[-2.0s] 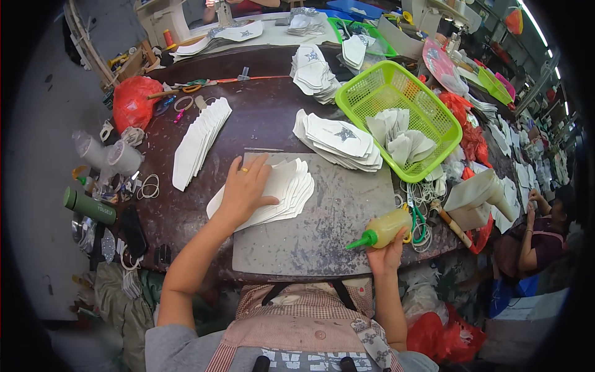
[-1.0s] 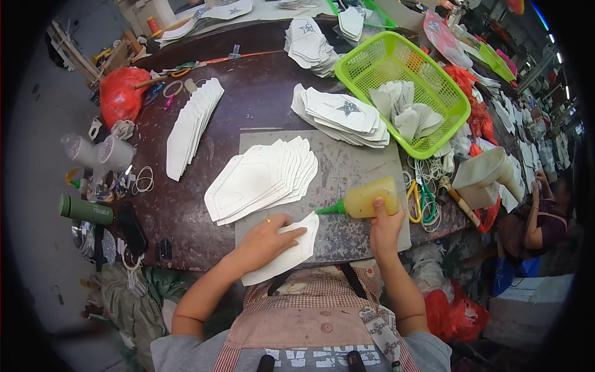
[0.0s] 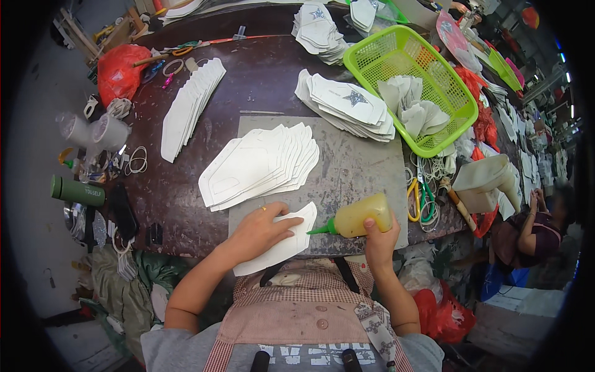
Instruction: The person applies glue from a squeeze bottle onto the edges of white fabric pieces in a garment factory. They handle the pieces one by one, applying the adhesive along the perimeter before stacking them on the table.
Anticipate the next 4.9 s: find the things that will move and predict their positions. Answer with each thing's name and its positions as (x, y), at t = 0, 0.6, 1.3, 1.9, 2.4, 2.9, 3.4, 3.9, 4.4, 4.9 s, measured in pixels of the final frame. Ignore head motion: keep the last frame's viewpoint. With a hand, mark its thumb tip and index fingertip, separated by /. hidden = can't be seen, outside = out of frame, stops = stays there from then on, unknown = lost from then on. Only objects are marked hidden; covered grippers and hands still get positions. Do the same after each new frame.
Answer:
yellow glue squeeze bottle with green nozzle: (360, 217) (356, 231) (353, 224) (362, 202) (375, 217) (353, 176) (370, 183) (403, 195) (400, 197) (398, 198)
white fabric piece: (279, 243) (280, 242) (274, 243) (271, 245) (271, 244) (283, 259) (268, 243) (178, 131) (170, 137) (170, 137)
left hand: (290, 237)/(299, 220) (291, 236)/(296, 218) (287, 236)/(291, 218) (281, 242)/(287, 225) (283, 237)/(285, 205) (294, 242)/(304, 234) (264, 215)/(272, 207) (174, 110)/(172, 104) (272, 165)/(269, 140) (290, 190)/(288, 157)
right hand: (369, 214)/(373, 203) (365, 229)/(367, 217) (362, 225)/(364, 212) (373, 198)/(371, 190) (397, 208)/(381, 200) (381, 173)/(337, 162) (394, 181)/(364, 168) (425, 200)/(397, 183) stops

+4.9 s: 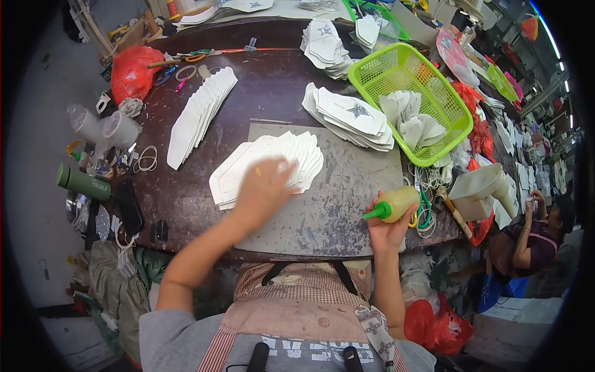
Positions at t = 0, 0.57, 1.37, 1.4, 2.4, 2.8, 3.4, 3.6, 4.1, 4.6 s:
yellow glue squeeze bottle with green nozzle: (396, 205) (395, 206) (399, 209) (399, 208) (391, 209) (364, 193) (363, 211) (364, 215) (355, 229) (395, 210)
white fabric piece: (239, 173) (239, 173) (239, 173) (239, 173) (280, 242) (280, 242) (280, 243) (281, 243) (281, 242) (280, 226)
left hand: (295, 194)/(295, 163) (280, 249)/(266, 227) (218, 269)/(226, 259) (219, 272)/(223, 260) (290, 237)/(296, 218) (291, 236)/(297, 217) (291, 235)/(298, 217) (292, 235)/(298, 217) (291, 236)/(299, 217) (268, 226)/(267, 200)
right hand: (419, 207)/(394, 190) (418, 208)/(393, 190) (420, 210)/(395, 193) (420, 210)/(395, 193) (409, 214)/(402, 196) (373, 193)/(372, 187) (371, 210)/(371, 204) (372, 213)/(373, 207) (363, 228)/(365, 219) (413, 214)/(403, 197)

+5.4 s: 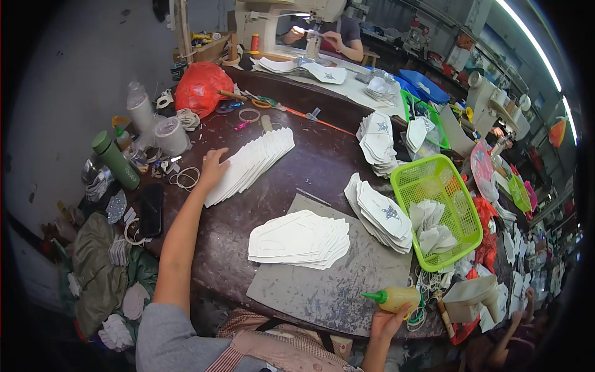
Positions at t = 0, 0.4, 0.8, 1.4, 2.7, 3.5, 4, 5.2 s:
yellow glue squeeze bottle with green nozzle: (397, 299) (396, 299) (397, 302) (370, 283) (360, 312) (394, 310) (392, 308) (395, 301)
white fabric piece: (283, 236) (286, 234) (298, 297) (285, 302) (286, 301) (285, 303) (287, 302) (287, 282)
left hand: (225, 162)/(224, 149) (316, 237)/(318, 217) (317, 286)/(327, 267) (303, 301)/(313, 291) (303, 300)/(314, 290) (301, 299)/(320, 289) (302, 297)/(320, 276) (280, 274)/(283, 234)
right hand: (411, 304)/(406, 291) (410, 305)/(405, 291) (412, 308)/(407, 294) (379, 284)/(379, 277) (370, 315)/(368, 306) (411, 316)/(404, 300) (408, 313)/(403, 298) (401, 304)/(395, 291)

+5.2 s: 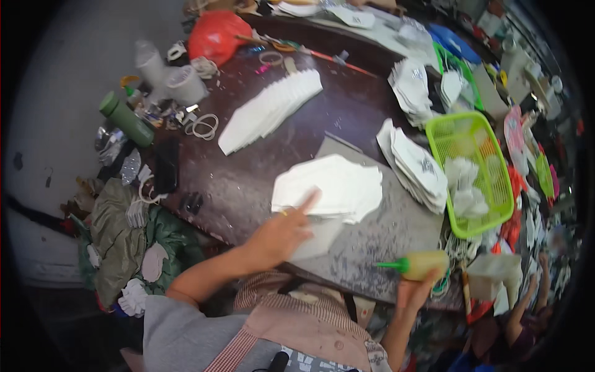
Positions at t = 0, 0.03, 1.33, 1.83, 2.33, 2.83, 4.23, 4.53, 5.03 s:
yellow glue squeeze bottle with green nozzle: (422, 265) (429, 263) (429, 261) (427, 261) (408, 255) (403, 238) (428, 266) (432, 260) (432, 263)
white fabric piece: (311, 237) (300, 220) (236, 131) (236, 131) (236, 131) (236, 131) (236, 131) hidden hidden
white fabric piece: (310, 183) (310, 183) (310, 183) (323, 182) (310, 254) (310, 257) (323, 243) (230, 128) (228, 135)
left hand: (303, 228)/(308, 183) (292, 211)/(285, 160) (275, 181)/(286, 166) (337, 190)/(343, 173) (322, 253)/(339, 245) (322, 255)/(342, 245) (316, 237)/(328, 209) (230, 113)/(230, 99) (305, 149)/(307, 133)
right hand: (429, 269)/(423, 253) (437, 269)/(431, 253) (443, 270)/(436, 253) (442, 270)/(436, 252) (418, 257)/(419, 248) (414, 238)/(411, 233) (439, 274)/(434, 257) (446, 267)/(439, 251) (445, 270)/(439, 254)

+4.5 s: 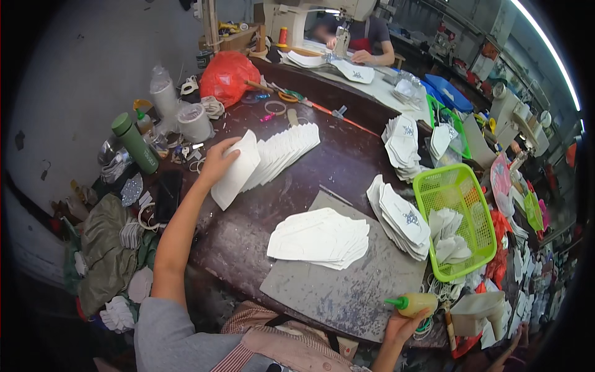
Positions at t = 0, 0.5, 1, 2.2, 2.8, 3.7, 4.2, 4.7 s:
yellow glue squeeze bottle with green nozzle: (416, 304) (415, 307) (414, 305) (386, 290) (381, 306) (415, 312) (411, 308) (407, 308)
white fabric piece: (304, 234) (304, 234) (313, 230) (297, 300) (296, 299) (256, 231) (232, 176) (230, 180)
left hand: (239, 157)/(240, 144) (305, 201)/(308, 187) (339, 239)/(340, 224) (314, 301)/(328, 289) (313, 301)/(328, 289) (260, 214)/(260, 200) (243, 156)/(239, 144) (335, 242)/(336, 230)
right hand: (429, 310)/(423, 296) (428, 313)/(423, 299) (428, 311)/(422, 296) (395, 290)/(394, 286) (387, 309)/(387, 305) (426, 319)/(422, 303) (424, 314)/(422, 300) (421, 315)/(418, 300)

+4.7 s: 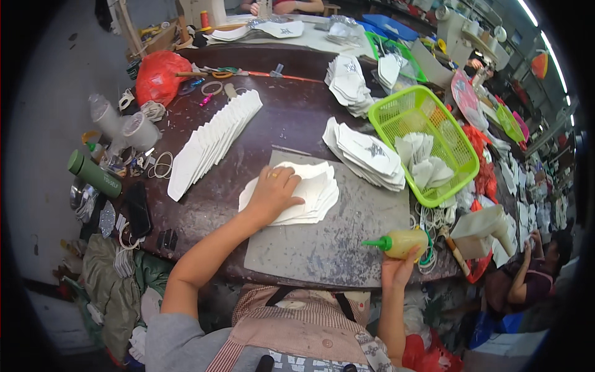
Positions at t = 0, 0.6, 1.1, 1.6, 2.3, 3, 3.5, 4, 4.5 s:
yellow glue squeeze bottle with green nozzle: (403, 245) (374, 232) (372, 236) (366, 252) (362, 268) (410, 247) (407, 246) (410, 252) (427, 251)
white fabric piece: (281, 191) (285, 267) (286, 267) (286, 267) (292, 265) (184, 173) (189, 177) stops
left hand: (302, 197)/(298, 184) (297, 266)/(307, 252) (296, 266)/(307, 252) (297, 266)/(307, 252) (299, 266)/(305, 241) (185, 154)/(178, 137) (320, 280)/(325, 250) (294, 275)/(284, 263) (233, 238)/(220, 212)
right hand: (420, 248)/(412, 233) (382, 229)/(382, 224) (381, 233)/(380, 228) (374, 252)/(375, 245) (374, 265)/(368, 257) (425, 252)/(416, 236) (424, 250)/(411, 234) (427, 256)/(414, 239) (440, 256)/(431, 242)

